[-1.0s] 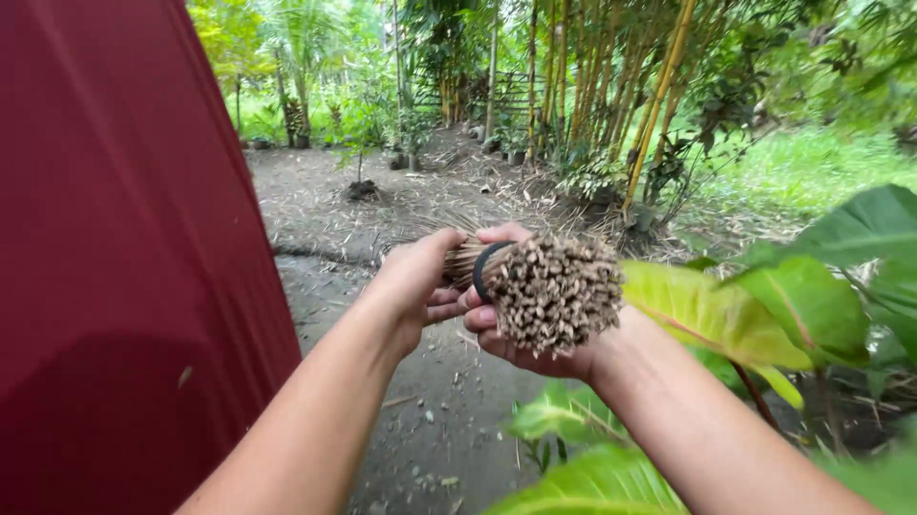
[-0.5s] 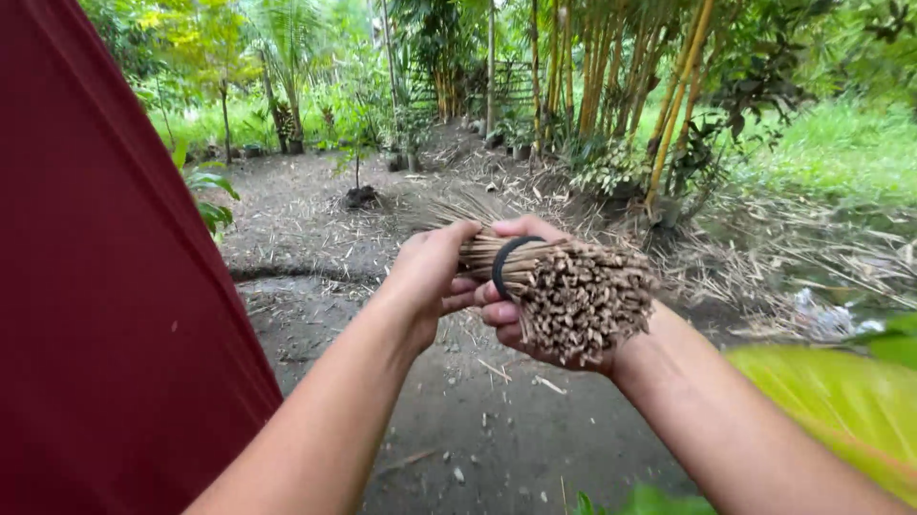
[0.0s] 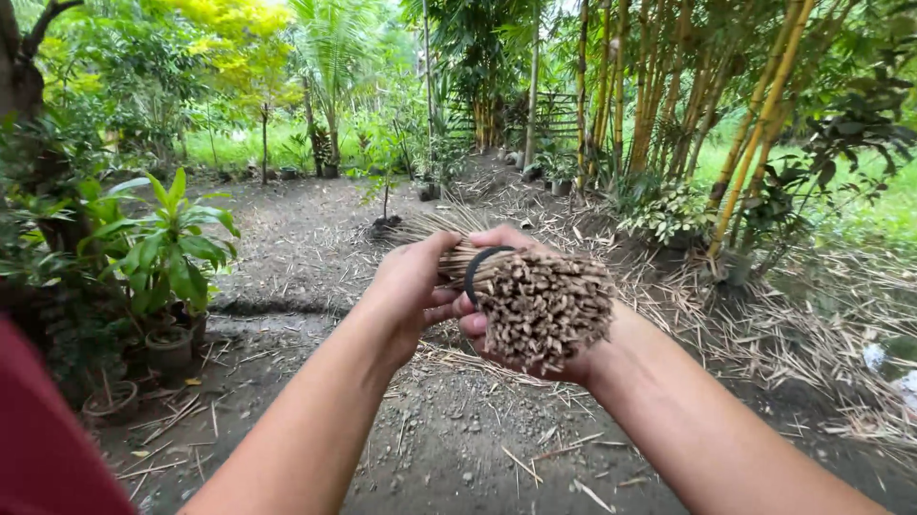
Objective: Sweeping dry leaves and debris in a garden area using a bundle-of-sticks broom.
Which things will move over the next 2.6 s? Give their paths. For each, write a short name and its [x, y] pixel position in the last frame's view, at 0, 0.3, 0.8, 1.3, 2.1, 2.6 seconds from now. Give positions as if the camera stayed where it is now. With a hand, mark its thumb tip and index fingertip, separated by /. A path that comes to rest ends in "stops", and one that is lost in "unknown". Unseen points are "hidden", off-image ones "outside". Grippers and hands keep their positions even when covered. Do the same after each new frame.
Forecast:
bundle-of-sticks broom: [513, 289] [504, 244] [541, 209] [631, 223] [778, 275] [799, 324]
left hand: [452, 240]/[466, 257] [455, 208]/[465, 219] [521, 191]/[527, 201] [618, 205]/[624, 216] [805, 270]/[795, 283] [854, 330]/[829, 338]
right hand: [480, 236]/[455, 278] [475, 198]/[463, 226] [528, 178]/[513, 193] [617, 192]/[608, 203] [768, 241]/[756, 250] [815, 286]/[801, 294]

